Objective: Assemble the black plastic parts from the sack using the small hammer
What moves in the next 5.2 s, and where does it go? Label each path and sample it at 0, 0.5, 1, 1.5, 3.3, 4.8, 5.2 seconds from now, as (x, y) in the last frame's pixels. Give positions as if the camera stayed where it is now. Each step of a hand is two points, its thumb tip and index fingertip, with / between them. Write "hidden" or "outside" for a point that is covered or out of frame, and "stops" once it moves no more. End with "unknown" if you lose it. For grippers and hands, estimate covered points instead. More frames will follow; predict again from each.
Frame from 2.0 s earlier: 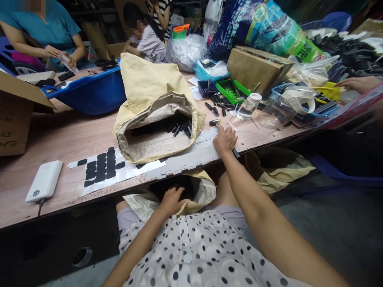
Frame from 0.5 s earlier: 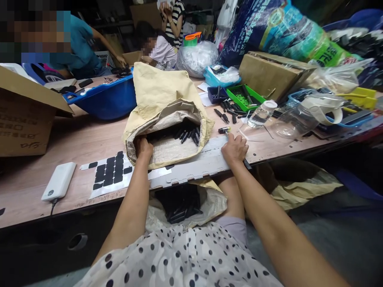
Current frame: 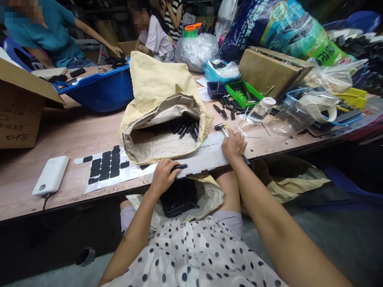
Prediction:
small hammer: (226, 135) (202, 163) (185, 172) (204, 160) (230, 138) (230, 137) (213, 153)
right hand: (227, 136)/(226, 131) (205, 168)/(199, 159) (190, 177)/(179, 165) (206, 165)/(199, 154) (230, 143)/(228, 136) (231, 140)/(229, 137) (213, 158)/(209, 149)

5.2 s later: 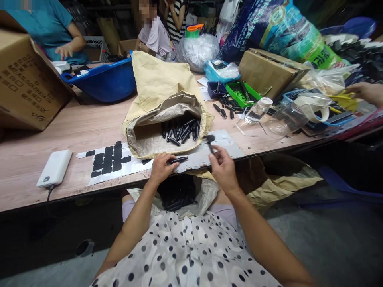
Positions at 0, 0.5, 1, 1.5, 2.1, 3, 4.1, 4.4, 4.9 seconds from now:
small hammer: (212, 151) (184, 167) (198, 160) (231, 136) (231, 137) (231, 137) (190, 162) (205, 154) (235, 136)
black plastic part: hidden hidden hidden hidden (171, 143) (178, 160) stops
left hand: (177, 163)/(176, 160) (178, 163)/(177, 162) (178, 163)/(177, 161) (178, 163)/(178, 160) (175, 145)/(175, 150) (179, 163)/(176, 160) stops
right hand: (212, 155)/(209, 146) (187, 169)/(179, 159) (200, 163)/(194, 151) (232, 140)/(229, 133) (230, 140)/(227, 133) (231, 139)/(228, 133) (191, 167)/(183, 158) (206, 157)/(201, 147) (233, 140)/(231, 134)

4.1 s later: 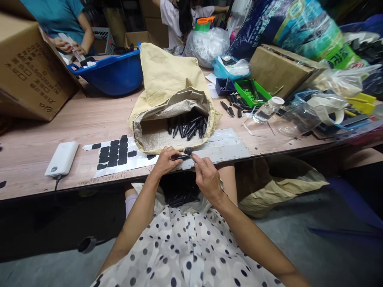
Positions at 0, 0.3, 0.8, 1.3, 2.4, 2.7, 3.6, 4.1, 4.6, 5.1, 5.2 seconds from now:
small hammer: (194, 159) (210, 152) (240, 136) (240, 136) (240, 136) (240, 135) (193, 163) (222, 142) (238, 135) stops
black plastic part: (182, 157) (182, 157) (182, 157) (186, 189) hidden hidden hidden hidden hidden hidden hidden
black plastic part: hidden hidden hidden hidden (179, 157) (179, 158) (180, 156) (180, 157) (182, 166) hidden hidden
left hand: (180, 160)/(182, 158) (180, 160)/(181, 158) (182, 159)/(181, 157) (184, 192)/(186, 192) (179, 158)/(179, 156) (181, 159)/(181, 157) (181, 159)/(183, 158) (181, 160)/(182, 157) (186, 168)/(184, 166) (190, 169)/(191, 169) (177, 143)/(178, 144)
right hand: (196, 164)/(188, 155) (211, 156)/(206, 145) (239, 139)/(237, 133) (237, 139)/(236, 132) (237, 139)/(236, 133) (240, 138)/(240, 129) (195, 165)/(187, 155) (222, 148)/(219, 137) (237, 137)/(234, 131) stops

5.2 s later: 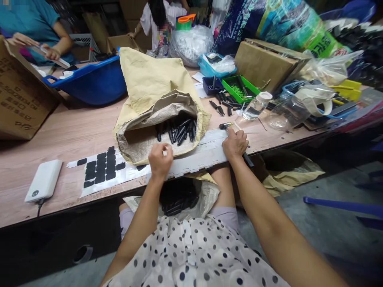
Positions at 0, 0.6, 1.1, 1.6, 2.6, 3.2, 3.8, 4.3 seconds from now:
small hammer: (230, 133) (230, 133) (230, 133) (189, 165) (233, 133) stops
black plastic part: hidden (176, 152) (176, 162) (176, 162) (178, 161) (187, 193) hidden hidden
left hand: (169, 149)/(170, 150) (173, 155)/(173, 152) (175, 165)/(175, 162) (176, 165)/(178, 163) (178, 164)/(177, 161) (185, 192)/(185, 191) (169, 135)/(169, 137) (173, 157)/(173, 156)
right hand: (228, 137)/(227, 130) (228, 136)/(227, 129) (230, 136)/(227, 129) (192, 168)/(183, 158) (233, 136)/(230, 128) (229, 134)/(227, 128) stops

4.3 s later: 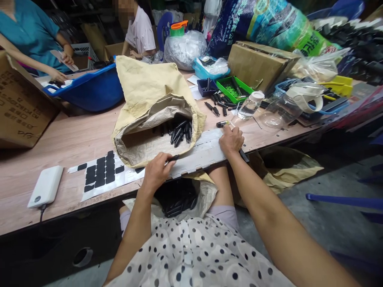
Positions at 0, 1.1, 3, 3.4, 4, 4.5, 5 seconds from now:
small hammer: (227, 131) (182, 170) (228, 134) (227, 133) (228, 132) (188, 164) (184, 165)
black plastic part: hidden hidden hidden (161, 139) (172, 163) stops
right hand: (225, 134)/(224, 127) (186, 170)/(177, 162) (225, 137)/(224, 130) (225, 136)/(225, 130) (228, 135)/(226, 127) (189, 166)/(182, 158) (186, 168)/(178, 159)

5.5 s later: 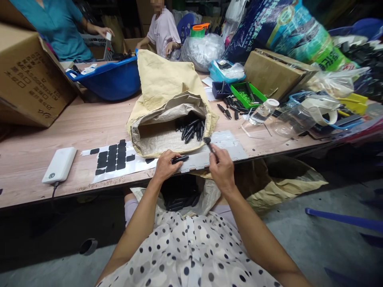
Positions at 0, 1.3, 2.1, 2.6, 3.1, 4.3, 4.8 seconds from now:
small hammer: (212, 151) (234, 136) (234, 136) (233, 136) (201, 157) (190, 164) (211, 152)
black plastic part: hidden hidden (176, 131) (180, 159) stops
left hand: (180, 161)/(181, 157) (193, 163)/(196, 164) (178, 136)/(178, 135) (182, 161)/(182, 159) stops
right hand: (213, 153)/(209, 143) (231, 139)/(230, 133) (230, 139)/(230, 133) (232, 138)/(229, 133) (202, 158)/(197, 150) (192, 165)/(184, 157) (211, 153)/(206, 145)

